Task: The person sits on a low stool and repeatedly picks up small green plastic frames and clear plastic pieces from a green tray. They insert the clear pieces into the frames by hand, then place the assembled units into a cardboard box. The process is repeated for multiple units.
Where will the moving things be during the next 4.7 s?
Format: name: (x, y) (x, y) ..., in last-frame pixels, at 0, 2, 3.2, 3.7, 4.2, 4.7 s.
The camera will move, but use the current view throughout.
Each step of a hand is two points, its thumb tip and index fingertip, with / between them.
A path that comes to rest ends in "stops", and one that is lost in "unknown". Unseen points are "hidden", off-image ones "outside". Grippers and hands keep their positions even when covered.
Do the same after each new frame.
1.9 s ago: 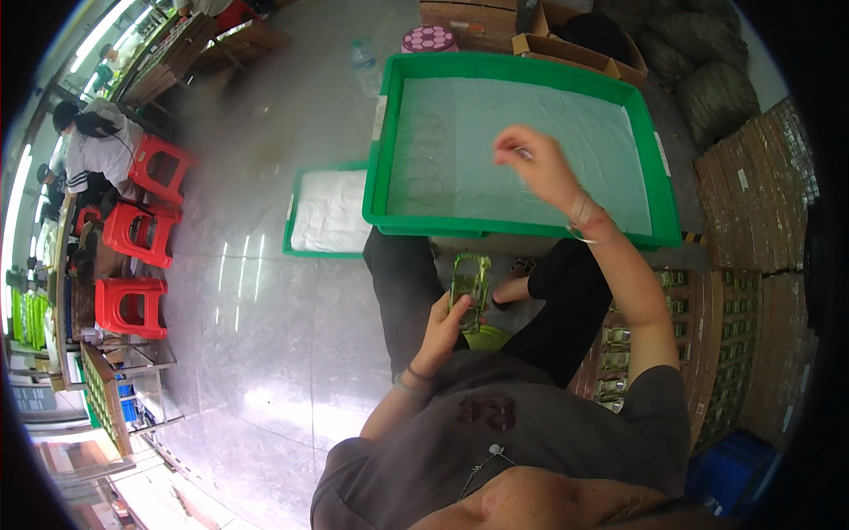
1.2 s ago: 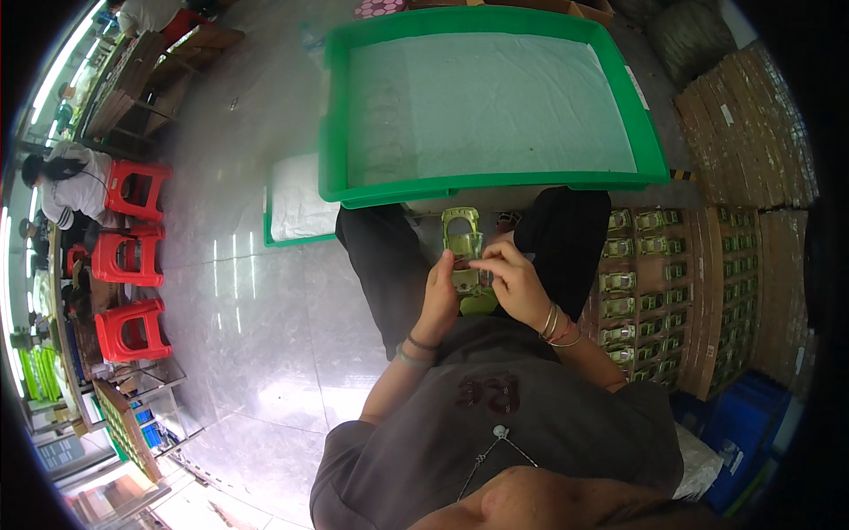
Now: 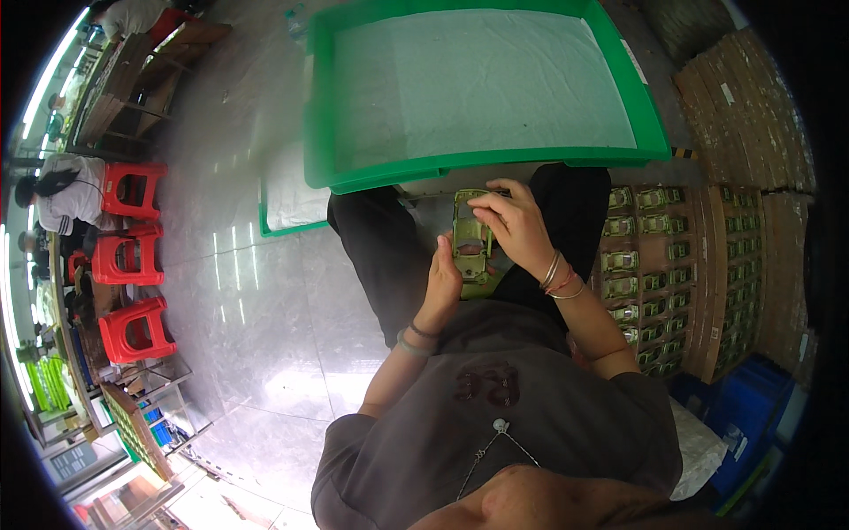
green toy car shell: (471, 235) (547, 225) (658, 251) stops
green toy car shell: (653, 281) (653, 281) (646, 279) (555, 281) (445, 233) (442, 222)
clear plastic window piece: (470, 212) (561, 222) hidden hidden hidden hidden
left hand: (440, 234)/(476, 233) (557, 229)/(554, 226) (502, 248)/(504, 246) (536, 277)/(544, 227) (442, 256)/(445, 243) (436, 250)/(431, 232)
right hand: (480, 213)/(477, 205) (558, 229)/(557, 238) (647, 279)/(652, 280) (574, 282)/(560, 266) (378, 66)/(362, 64) (474, 73)/(445, 65)

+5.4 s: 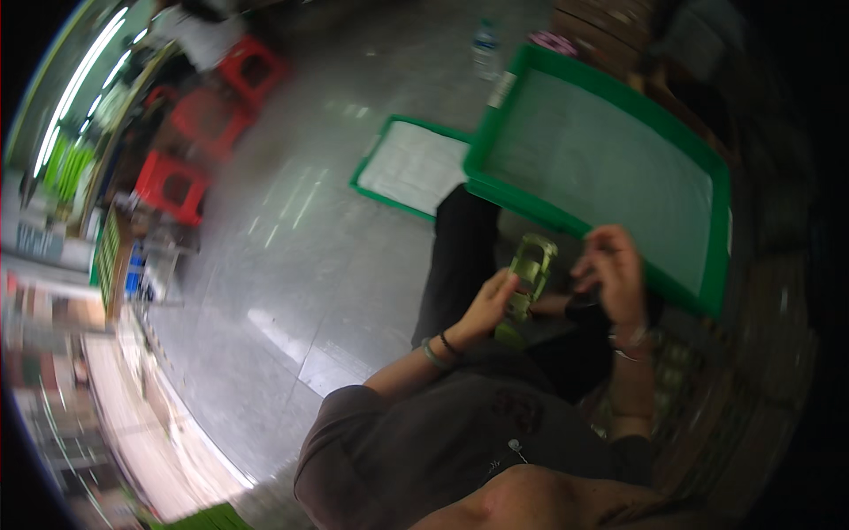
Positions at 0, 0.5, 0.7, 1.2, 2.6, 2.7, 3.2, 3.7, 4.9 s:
green toy car shell: (529, 272) (530, 278) (529, 280) (531, 284) (570, 301) (591, 322) (642, 423) stops
green toy car shell: (631, 444) (631, 444) (631, 444) (631, 444) (631, 444) (631, 444) (621, 454) (644, 447) (536, 269)
clear plastic window piece: (578, 260) (549, 262) (539, 264) (543, 264) (583, 303) hidden hidden hidden hidden
left hand: (513, 273)/(525, 277) (507, 271)/(530, 279) (507, 272)/(529, 275) (511, 274)/(533, 280) (577, 308)/(579, 300) (589, 330)/(592, 320) (556, 312)/(557, 312) (557, 323)/(560, 308) (517, 287)/(530, 269)
right hand: (593, 249)/(589, 231) (564, 267)/(566, 258) (551, 269)/(553, 260) (552, 269)/(552, 262) (581, 310)/(580, 313) (599, 331)/(597, 331) (621, 447)/(620, 455) (643, 449)/(649, 449) (613, 152)/(617, 149)

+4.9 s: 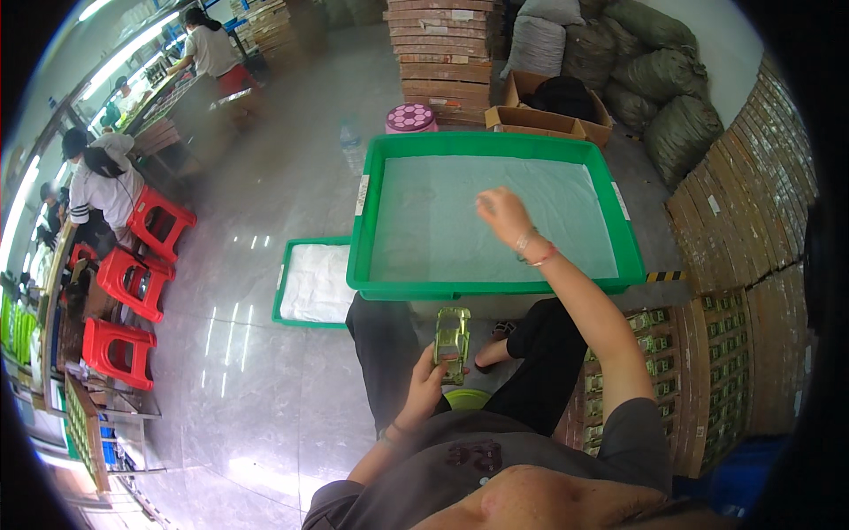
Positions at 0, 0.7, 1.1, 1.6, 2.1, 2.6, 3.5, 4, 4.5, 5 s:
green toy car shell: (452, 342) (479, 342) (482, 350) (482, 344) (480, 343) (595, 382) (639, 415) stops
green toy car shell: (636, 443) (636, 443) (636, 443) (636, 443) (636, 443) (636, 443) (638, 442) (573, 367) (435, 359) (423, 354)
clear plastic window piece: (483, 201) (483, 327) (478, 330) (478, 330) (473, 342) hidden hidden hidden hidden hidden
clear plastic window piece: hidden hidden hidden hidden hidden hidden hidden hidden (414, 194) (447, 199)
left hand: (446, 362)/(450, 342) (445, 354)/(468, 344) (451, 357)/(474, 348) (468, 358)/(475, 345) (471, 346)/(475, 341) (494, 363)/(496, 354) (478, 363)/(482, 367) (522, 382)/(539, 337) (436, 365)/(444, 363) (433, 365)/(439, 355)
right hand: (478, 205)/(483, 199) (497, 330)/(496, 320) (486, 336)/(482, 327) (479, 346)/(475, 323) (478, 347)/(485, 344) (589, 382)/(592, 381) (627, 450)/(636, 451) (587, 381)/(581, 359) (418, 207)/(418, 191) (463, 187)/(449, 197)

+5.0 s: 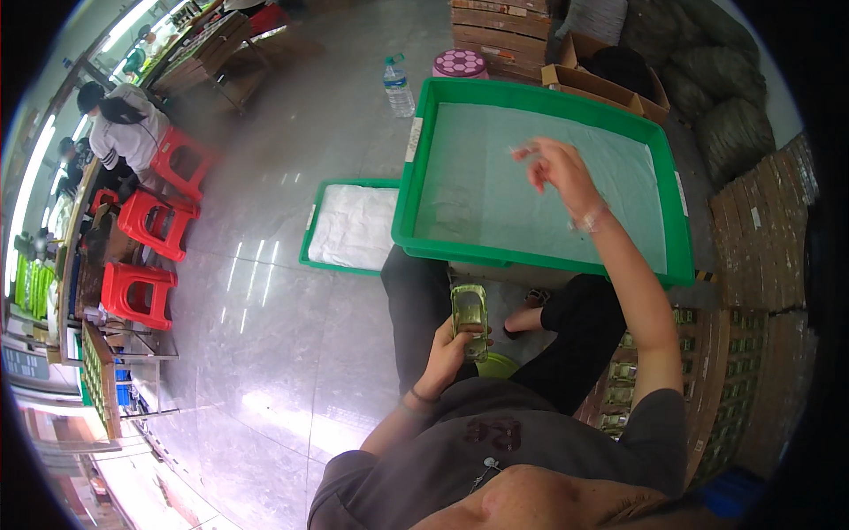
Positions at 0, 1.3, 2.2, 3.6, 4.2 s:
green toy car shell: (470, 319) (534, 333) (540, 323) (629, 404) (647, 437)
clear plastic window piece: (519, 154) (529, 312) (530, 311) hidden hidden
left hand: (473, 330)/(480, 319) (495, 320)/(517, 323) (518, 320)/(518, 324) (513, 339)/(516, 338) (502, 339)/(504, 339)
right hand: (539, 144)/(520, 152) (532, 315)/(530, 306) (529, 319)/(528, 303) (621, 409)/(624, 409) (619, 466)/(623, 468)

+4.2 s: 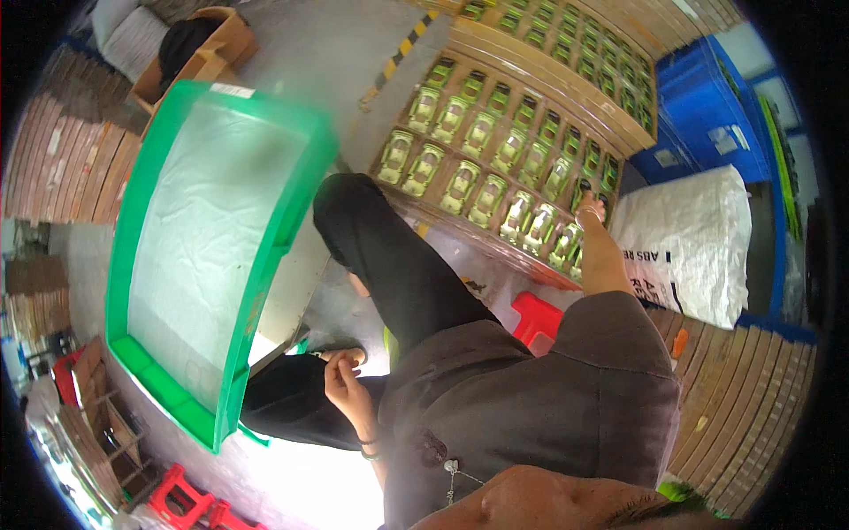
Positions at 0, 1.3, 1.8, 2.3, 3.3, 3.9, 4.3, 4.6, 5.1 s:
green toy car shell: (582, 193) (296, 432) (291, 420) (315, 348) (313, 354) (307, 356) (309, 354) (309, 345) (420, 260)
clear plastic window piece: hidden (186, 378) (156, 378) (327, 314) (315, 318) (310, 320) (311, 328) (319, 323) hidden
left hand: (341, 361)/(345, 353) (322, 405)/(323, 396) (318, 401)/(314, 390) (317, 348)/(336, 333) (312, 349)/(344, 322) (311, 347)/(337, 325) (324, 330)/(333, 329) (323, 334)/(330, 336) (381, 305)/(369, 288)
right hand: (581, 200)/(586, 195) (198, 384)/(193, 373) (176, 372)/(167, 370) (344, 323)/(341, 316) (322, 317)/(315, 311) (324, 314)/(300, 312) (327, 331)/(303, 324) (327, 327)/(334, 318) (418, 253)/(419, 242)

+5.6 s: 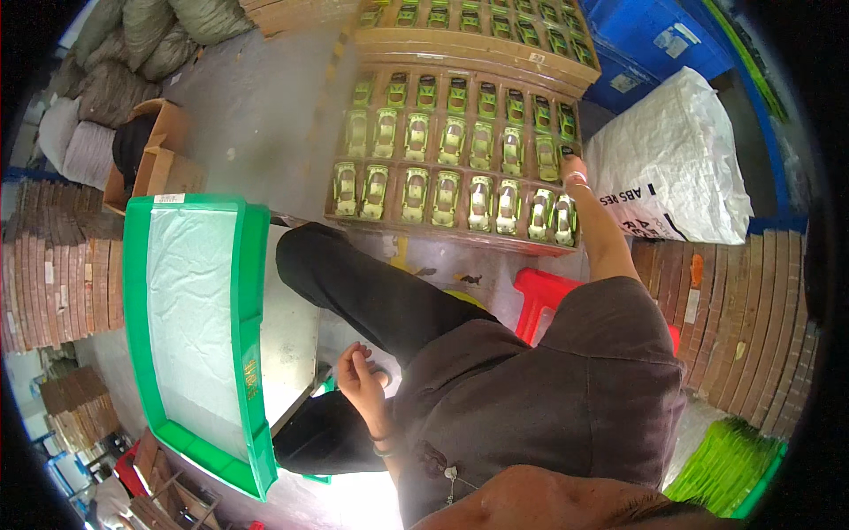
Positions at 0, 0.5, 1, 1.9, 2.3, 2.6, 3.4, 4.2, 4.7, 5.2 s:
green toy car shell: (569, 156) (568, 151) (319, 489) (316, 487) (298, 494) (272, 516) (279, 477) (287, 460) (278, 450) (270, 461)
clear plastic window piece: hidden hidden hidden hidden (260, 447) (292, 436) (304, 400) (312, 392) (314, 384) (305, 389)
white liner sheet: (195, 325) (195, 325) (195, 325) (190, 330) (215, 332) stops
left hand: (355, 353)/(357, 345) (358, 365)/(358, 358) (386, 401)/(334, 382) (334, 411)/(328, 402) (321, 433)/(332, 406) (314, 437)/(331, 402) (318, 416)/(328, 393) (328, 390)/(335, 386) (316, 397)/(325, 397) (315, 391)/(327, 390)
right hand: (559, 163)/(562, 156) (572, 148)/(574, 138) (358, 402)/(345, 405) (202, 383)/(196, 400) (243, 442)/(233, 446) (285, 423)/(276, 425) (312, 397)/(297, 398) (318, 387)/(307, 393) (320, 384)/(318, 377) (309, 388)/(292, 387)

